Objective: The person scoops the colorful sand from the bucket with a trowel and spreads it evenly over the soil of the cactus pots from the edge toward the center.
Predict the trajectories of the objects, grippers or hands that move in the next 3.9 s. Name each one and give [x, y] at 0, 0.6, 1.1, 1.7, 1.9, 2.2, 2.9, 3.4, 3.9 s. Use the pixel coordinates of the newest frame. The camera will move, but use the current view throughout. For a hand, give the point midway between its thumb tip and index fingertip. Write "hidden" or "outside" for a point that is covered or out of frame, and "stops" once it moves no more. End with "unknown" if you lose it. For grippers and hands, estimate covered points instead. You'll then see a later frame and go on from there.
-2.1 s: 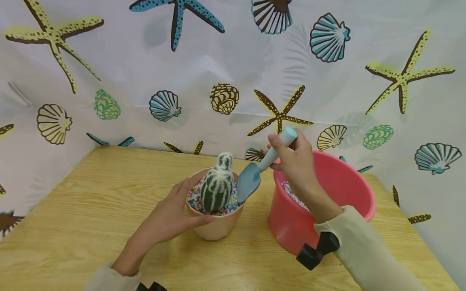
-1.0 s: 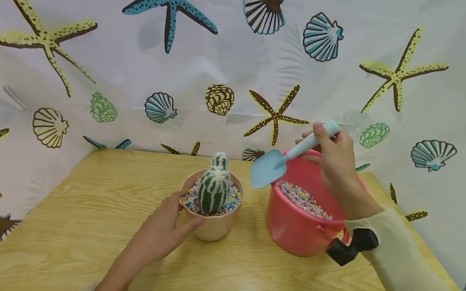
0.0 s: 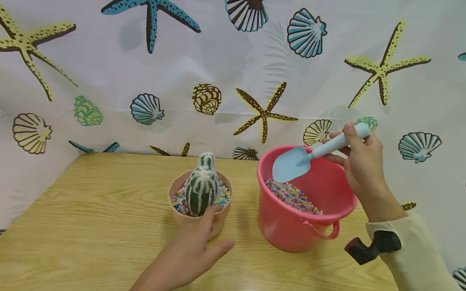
light blue plastic trowel: [311, 156] [316, 167] [317, 171] [314, 175] [314, 174] [302, 170] [309, 173] [299, 170] [301, 174]
left hand: [219, 214] [236, 206] [245, 191] [254, 178] stops
right hand: [320, 127] [317, 139] [312, 144] [302, 150] [298, 149] [295, 145] [290, 151] [297, 142] [306, 147]

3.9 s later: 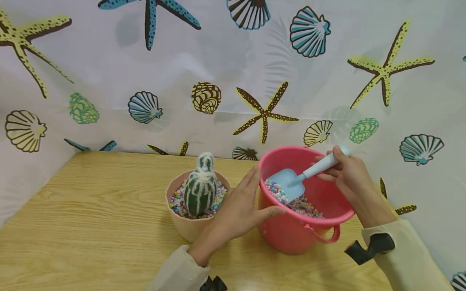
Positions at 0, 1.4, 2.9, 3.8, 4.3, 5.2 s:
light blue plastic trowel: [302, 176] [315, 167] [287, 166] [269, 169] [268, 171] [264, 170]
left hand: [257, 179] [256, 181] [186, 209] [177, 192] [180, 194] [183, 191]
right hand: [307, 149] [323, 143] [302, 144] [284, 144] [283, 145] [278, 145]

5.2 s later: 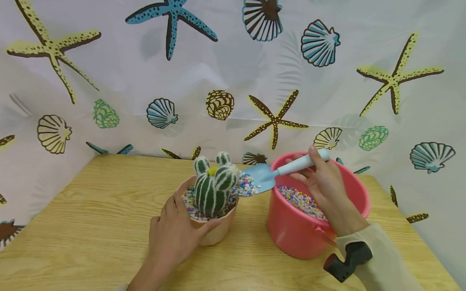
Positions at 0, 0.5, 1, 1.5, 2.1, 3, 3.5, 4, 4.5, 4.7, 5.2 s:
light blue plastic trowel: [276, 173] [272, 174] [268, 175] [264, 177] [258, 174] [257, 170] [272, 164] [304, 157] [325, 166] [327, 172] [330, 181]
left hand: [198, 192] [196, 192] [192, 200] [192, 199] [191, 197] [191, 198] [193, 197] [186, 201] [201, 210] [216, 215] [254, 203]
right hand: [290, 149] [282, 149] [275, 149] [267, 149] [260, 144] [255, 143] [275, 136] [314, 131] [334, 140] [331, 146] [321, 154]

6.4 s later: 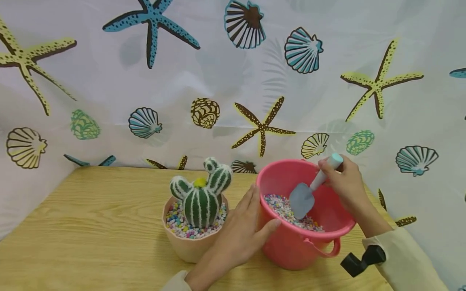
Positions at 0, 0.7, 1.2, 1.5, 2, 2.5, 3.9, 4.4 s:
light blue plastic trowel: [312, 189] [303, 187] [310, 183] [309, 179] [308, 178] [296, 180] [269, 184] [266, 184]
left hand: [253, 194] [253, 194] [253, 203] [253, 213] [219, 233] [185, 223] [177, 213] [175, 211]
right hand: [298, 160] [311, 159] [319, 159] [318, 157] [318, 158] [308, 157] [282, 158] [278, 157]

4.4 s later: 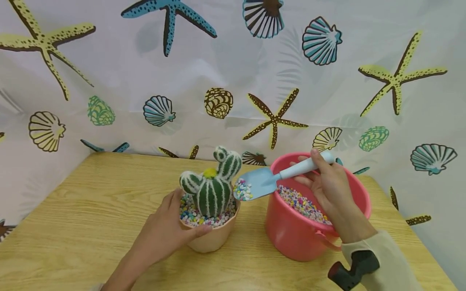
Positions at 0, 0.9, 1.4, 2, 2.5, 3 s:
light blue plastic trowel: [278, 176] [266, 177] [254, 179] [290, 164] [329, 163] [328, 183]
right hand: [292, 150] [271, 145] [256, 148] [299, 132] [337, 135] [328, 151]

